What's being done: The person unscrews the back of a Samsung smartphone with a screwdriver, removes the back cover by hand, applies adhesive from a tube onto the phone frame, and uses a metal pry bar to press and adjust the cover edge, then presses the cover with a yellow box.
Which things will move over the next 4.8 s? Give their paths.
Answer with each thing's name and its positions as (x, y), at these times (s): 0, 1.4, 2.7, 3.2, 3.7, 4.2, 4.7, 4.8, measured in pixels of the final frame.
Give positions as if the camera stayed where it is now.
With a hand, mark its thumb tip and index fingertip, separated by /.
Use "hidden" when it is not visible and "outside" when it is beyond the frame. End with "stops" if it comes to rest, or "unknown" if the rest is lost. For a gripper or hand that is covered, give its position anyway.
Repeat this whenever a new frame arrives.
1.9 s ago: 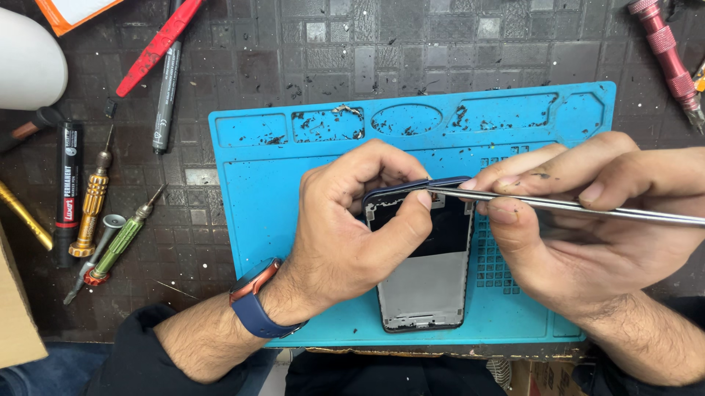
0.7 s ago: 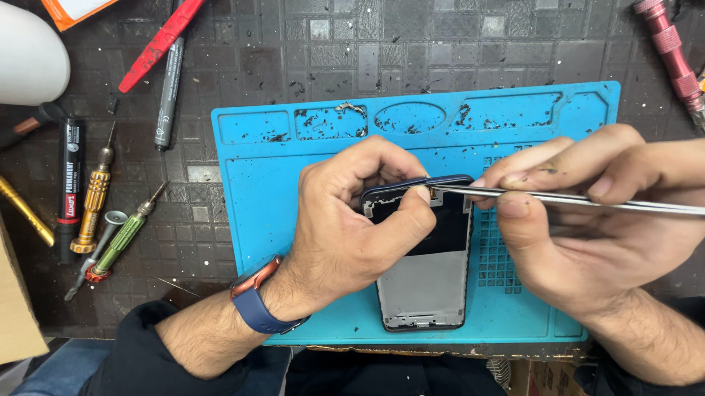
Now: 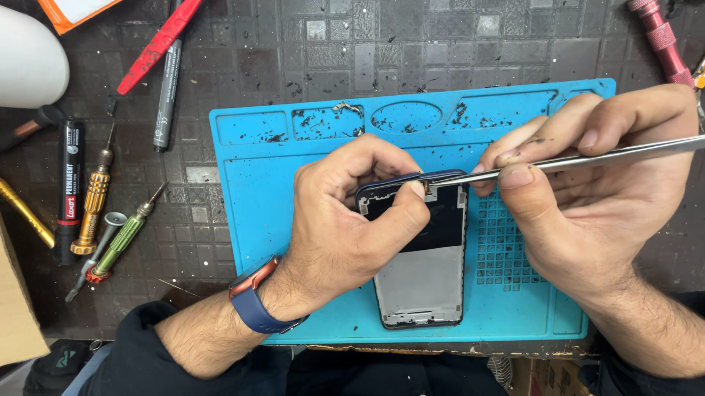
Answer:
dark blue smartphone with exposed frame: (416, 251) (413, 248) (415, 250) (414, 251) (417, 251) (429, 254) (429, 262) (429, 262)
long metal tweezers: (571, 163) (562, 166) (563, 168) (563, 164) (602, 154) (632, 161) (620, 165) (618, 163)
left hand: (420, 188)/(411, 185) (417, 188)/(409, 185) (418, 188)/(409, 185) (419, 189)/(410, 185) (422, 185)/(413, 184) (432, 182)/(432, 170) (428, 181)/(427, 179) (428, 181)/(428, 179)
right hand: (509, 162)/(598, 144) (537, 169)/(586, 154) (557, 174)/(592, 151) (527, 168)/(580, 152) (530, 160)/(589, 132) (548, 164)/(617, 138) (543, 169)/(605, 140) (543, 167)/(605, 139)

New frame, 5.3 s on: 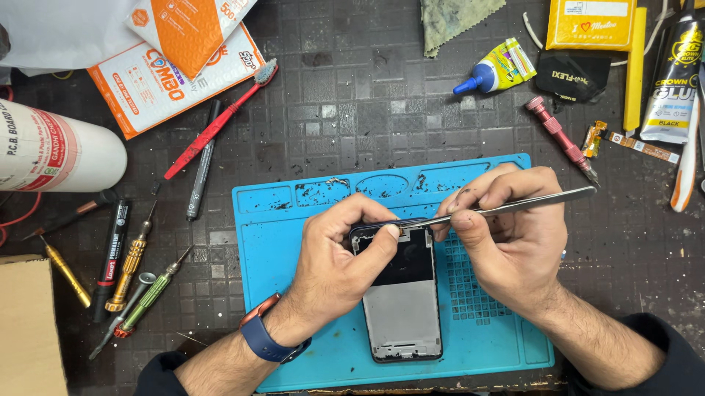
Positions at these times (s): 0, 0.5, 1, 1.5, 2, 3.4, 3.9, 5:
dark blue smartphone with exposed frame: (399, 287) (397, 284) (400, 282) (399, 282) (401, 281) (404, 285) (403, 269) (410, 264)
long metal tweezers: (500, 209) (503, 206) (504, 204) (505, 206) (513, 205) (551, 183) (560, 178) (470, 203)
left hand: (395, 229)/(393, 231) (396, 228)/(395, 225) (398, 229)/(397, 223) (397, 235)/(398, 224) (399, 234)/(398, 223) (403, 247)/(402, 223) (393, 233)/(395, 204) (397, 231)/(393, 200)
right hand: (461, 215)/(493, 196) (460, 211)/(494, 199) (464, 210)/(497, 190) (464, 210)/(499, 190) (480, 210)/(509, 194) (574, 171)/(536, 163) (567, 166)/(531, 173) (440, 234)/(438, 200)

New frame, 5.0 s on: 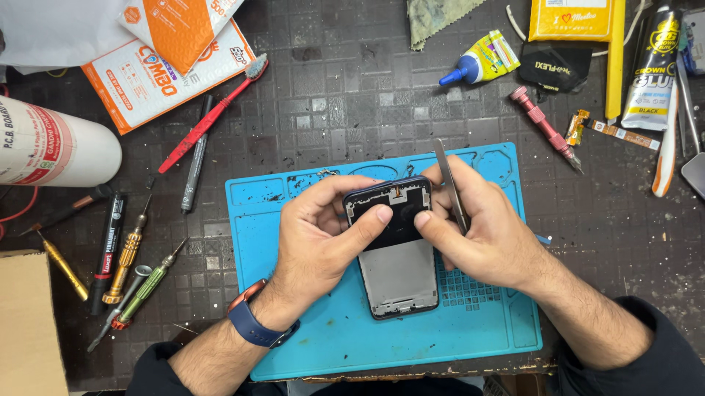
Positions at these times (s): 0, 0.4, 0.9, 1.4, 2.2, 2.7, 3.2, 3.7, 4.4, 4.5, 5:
dark blue smartphone with exposed frame: (394, 246) (396, 246) (397, 245) (396, 246) (405, 253) (412, 244) (403, 254) (369, 226) stops
long metal tweezers: (451, 187) (446, 191) (446, 190) (447, 191) (465, 197) (479, 184) (629, 123) (654, 124) (684, 125) (684, 125) hidden
yellow Meetoo box: (571, 19) (571, 19) (571, 19) (571, 19) (571, 19) (571, 19) (571, 19) (571, 19) (571, 19) (571, 19) (585, 62)
left hand: (380, 214)/(377, 186) (378, 215)/(378, 185) (329, 190)/(325, 137) (328, 180)/(316, 151) (363, 205)/(367, 181) (411, 252)/(414, 206) (404, 249)/(412, 219) (371, 217)/(384, 185) (373, 232)/(394, 184) (371, 230)/(392, 184) (362, 235)/(389, 183)
right hand: (423, 217)/(421, 185) (424, 222)/(410, 181) (429, 218)/(412, 176) (430, 221)/(414, 178) (444, 230)/(438, 209) (450, 213)/(448, 197) (641, 109)/(590, 116) (689, 67)/(695, 64) (591, 100)/(588, 95) (589, 97)/(590, 89) (562, 107)/(620, 74)

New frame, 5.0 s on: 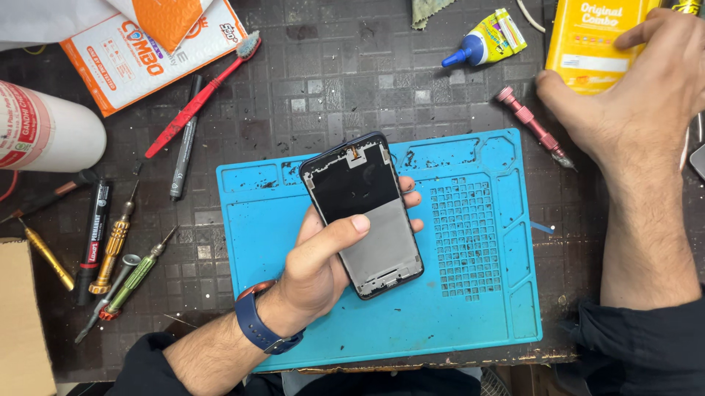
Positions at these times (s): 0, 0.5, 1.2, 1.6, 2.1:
dark blue smartphone with exposed frame: (362, 215) (355, 216) (316, 204) (311, 204) (282, 194)
yellow Meetoo box: (600, 38) (635, 32) (444, 121) (429, 146) (423, 188)
left hand: (361, 221)/(390, 168) (348, 234)/(381, 159) (292, 219)/(320, 143) (287, 216)/(311, 142) (255, 215)/(245, 127)
right hand: (571, 90)/(635, 54) (607, 97)/(666, 37) (470, 164)/(493, 80) (455, 188)/(462, 84) (437, 226)/(427, 139)

